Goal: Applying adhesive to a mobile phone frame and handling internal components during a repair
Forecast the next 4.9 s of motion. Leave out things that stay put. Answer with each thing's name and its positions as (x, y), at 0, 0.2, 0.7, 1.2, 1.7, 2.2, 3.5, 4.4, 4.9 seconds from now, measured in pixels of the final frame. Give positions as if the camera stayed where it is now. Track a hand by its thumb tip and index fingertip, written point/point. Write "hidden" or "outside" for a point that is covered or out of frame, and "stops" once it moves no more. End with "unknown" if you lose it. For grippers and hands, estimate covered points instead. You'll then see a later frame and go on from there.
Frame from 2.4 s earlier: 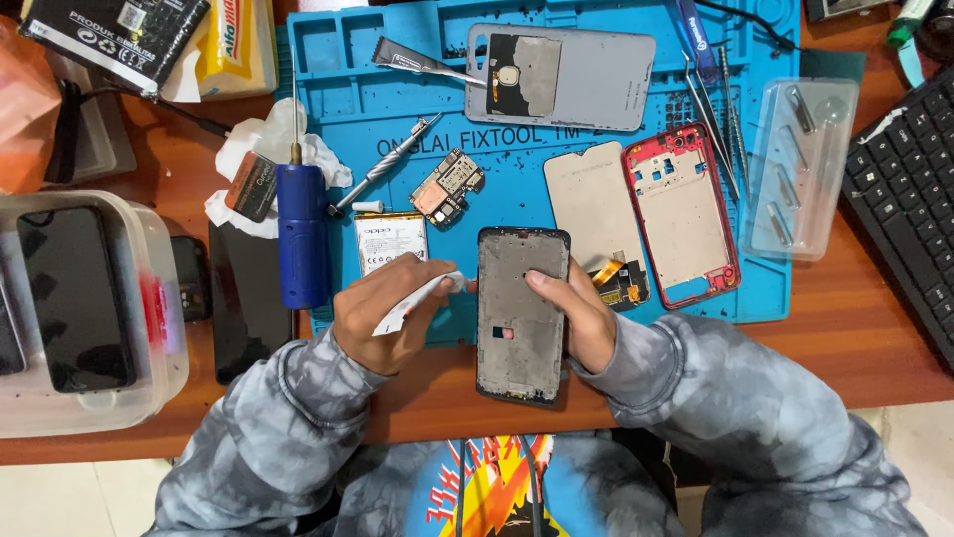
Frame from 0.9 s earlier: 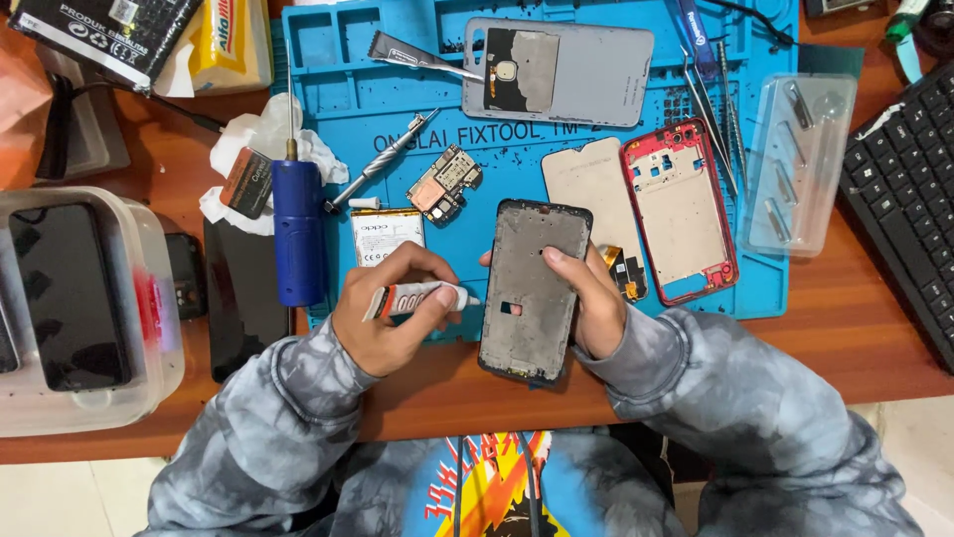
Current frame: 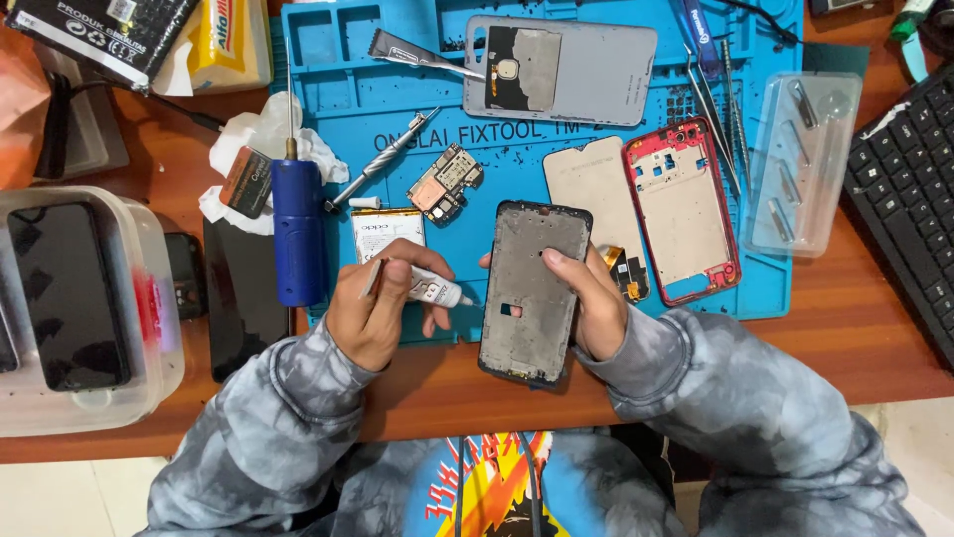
white adhesive tube: (417, 283) (419, 279) (419, 282) (426, 290) (426, 290) (425, 291) (422, 293) (423, 292) (427, 301)
left hand: (401, 261)/(450, 277) (424, 265)/(452, 270) (436, 273)/(451, 278) (439, 274)/(449, 285) (439, 277)/(452, 286) (436, 275)/(452, 285) (436, 277)/(452, 283) (434, 275)/(453, 281) (442, 282)/(455, 299)

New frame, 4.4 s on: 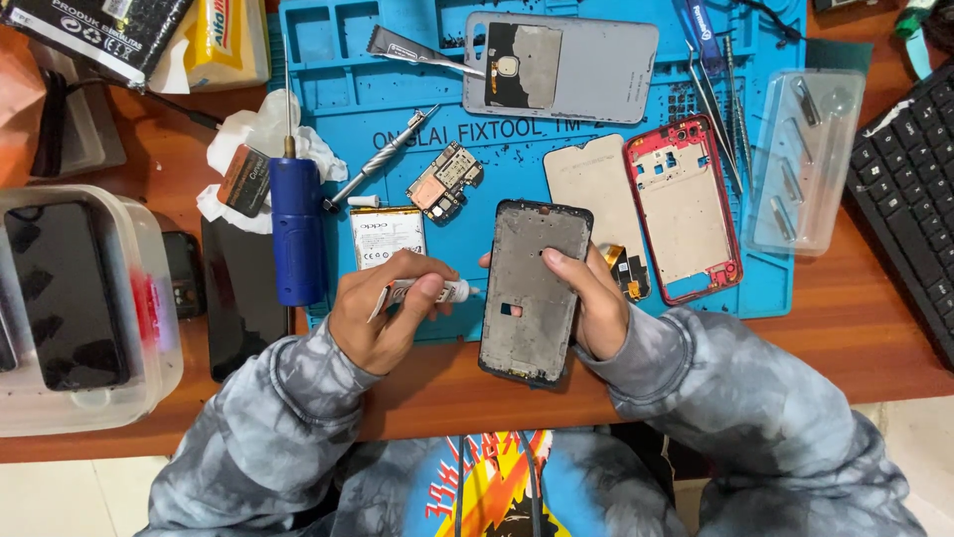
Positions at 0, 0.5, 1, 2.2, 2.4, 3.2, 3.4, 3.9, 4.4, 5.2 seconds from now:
white adhesive tube: (422, 291) (426, 301) (430, 307) (431, 309) (427, 305) (431, 307) (428, 303) (432, 311) (435, 323) (437, 330)
left hand: (433, 274)/(453, 280) (441, 282)/(455, 298) (445, 292)/(456, 307) (446, 292)/(454, 309) (442, 288)/(453, 304) (443, 291)/(453, 307) (441, 284)/(454, 300) (445, 293)/(454, 314) (452, 303)/(455, 327) (457, 309)/(452, 330)

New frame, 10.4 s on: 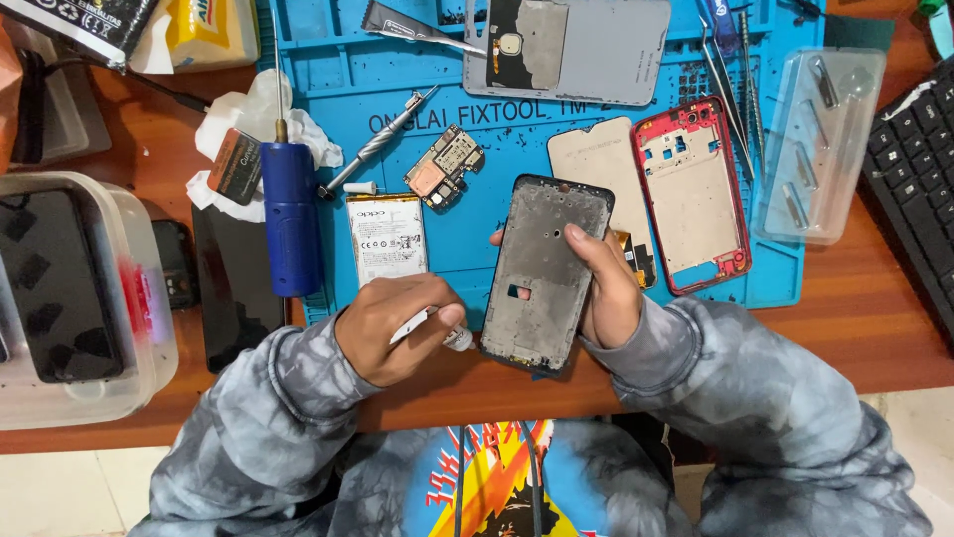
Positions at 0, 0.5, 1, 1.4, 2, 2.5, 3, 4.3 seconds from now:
white adhesive tube: (434, 325) (432, 321) (434, 324) (431, 319) (432, 323) (433, 322) (429, 312) (381, 274)
left hand: (457, 304)/(452, 327) (453, 303)/(452, 323) (457, 308)/(453, 327) (451, 300)/(453, 320) (454, 306)/(452, 326) (457, 302)/(456, 322) (449, 290)/(456, 308) (386, 256)/(419, 255)
right hand: (565, 225)/(541, 200) (564, 227)/(538, 204) (565, 226)/(540, 201) (564, 226)/(539, 203) (561, 225)/(536, 202) (562, 225)/(537, 204) (563, 227)/(537, 203) (527, 260)/(521, 215)

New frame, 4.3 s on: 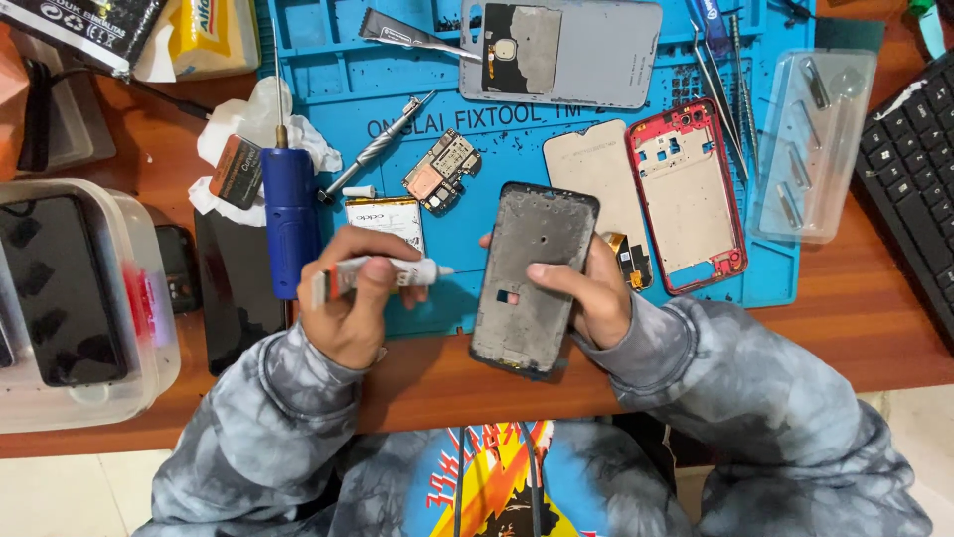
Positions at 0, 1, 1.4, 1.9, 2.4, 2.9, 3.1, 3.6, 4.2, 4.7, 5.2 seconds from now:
white adhesive tube: (379, 274) (415, 251) (429, 258) (434, 260) (436, 259) (436, 264) (435, 265) (437, 267) (434, 264) (427, 251) (427, 249)
black-edged gray phone frame: (534, 277) (583, 201) stops
left hand: (383, 257)/(417, 256) (442, 246)/(442, 226) (451, 257)/(448, 240) (452, 258)/(453, 244) (452, 259)/(453, 248) (456, 263)/(456, 253) (456, 264)/(455, 257) (458, 266)/(457, 262) (453, 263)/(452, 257) (447, 248)/(446, 241) (446, 245)/(448, 238)
right hand: (523, 260)/(518, 216) (608, 222)/(626, 170) (608, 218)/(632, 164) (613, 215)/(635, 168) (615, 212)/(638, 165) (614, 212)/(636, 164) stops

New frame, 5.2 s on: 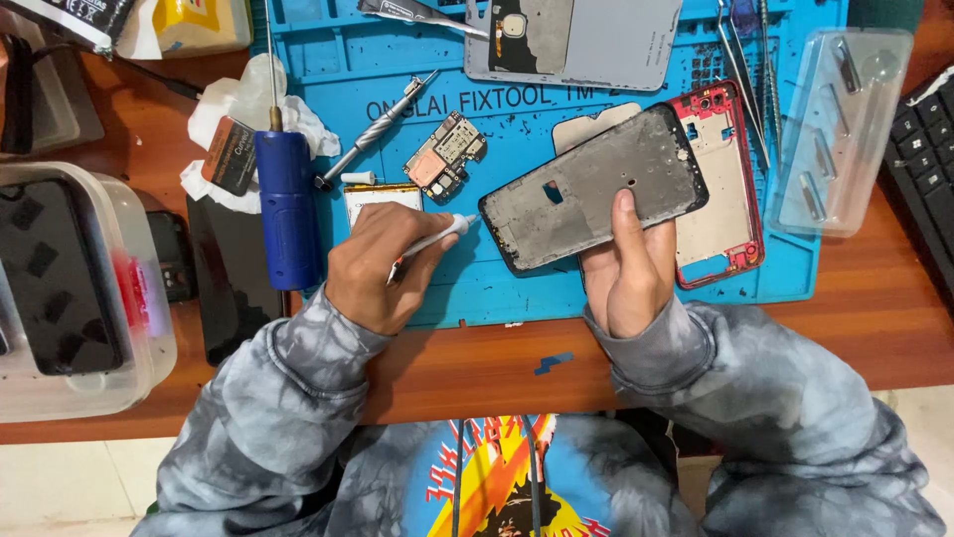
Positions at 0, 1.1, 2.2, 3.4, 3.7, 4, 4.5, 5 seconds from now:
white adhesive tube: (429, 240) (428, 238) (426, 234) (442, 282) (444, 282) (448, 287) (448, 286) (442, 275)
left hand: (450, 235)/(451, 229) (450, 232)/(452, 226) (444, 230)/(446, 219) (468, 276)/(471, 272) (472, 274)/(473, 271) (475, 281)/(475, 281) (476, 280)/(475, 280) (467, 268)/(470, 268)

